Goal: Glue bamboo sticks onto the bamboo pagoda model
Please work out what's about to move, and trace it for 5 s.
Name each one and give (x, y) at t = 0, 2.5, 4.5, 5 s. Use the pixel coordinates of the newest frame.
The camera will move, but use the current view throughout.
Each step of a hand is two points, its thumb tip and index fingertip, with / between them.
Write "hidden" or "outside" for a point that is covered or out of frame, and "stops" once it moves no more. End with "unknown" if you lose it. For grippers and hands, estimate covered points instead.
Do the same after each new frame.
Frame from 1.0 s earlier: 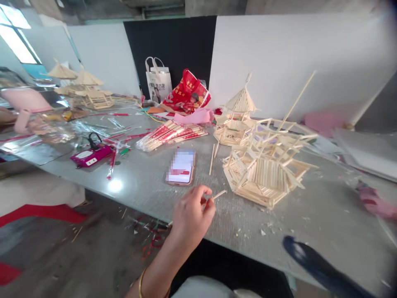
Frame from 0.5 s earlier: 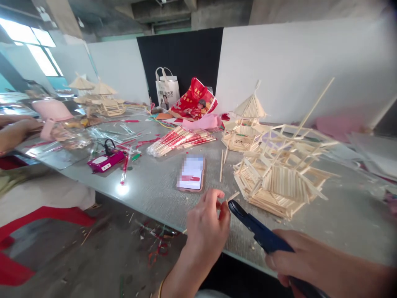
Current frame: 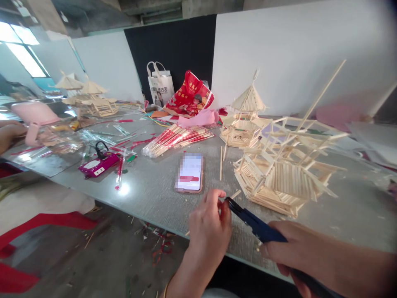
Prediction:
dark blue cutting shears: hidden (266, 226) outside (365, 171)
thin bamboo stick: (232, 197) (224, 199) hidden hidden
left hand: (222, 205)/(225, 198) (211, 205)/(214, 207) (248, 199)/(250, 206) (249, 196)/(249, 201)

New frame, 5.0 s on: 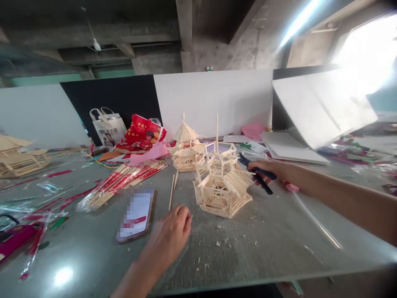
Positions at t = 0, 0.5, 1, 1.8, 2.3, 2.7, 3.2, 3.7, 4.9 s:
dark blue cutting shears: (256, 171) (250, 176) (245, 182) (249, 180) stops
short bamboo stick piece: hidden hidden hidden (227, 243) (243, 237) (237, 218) (235, 217) stops
left hand: (185, 219)/(188, 224) (192, 244)/(188, 254) (190, 248)/(189, 258) (227, 238)/(227, 247) (244, 242)/(247, 253) (236, 222)/(239, 228) (231, 216)/(236, 224) (233, 215)/(238, 222) (231, 220)/(235, 216)

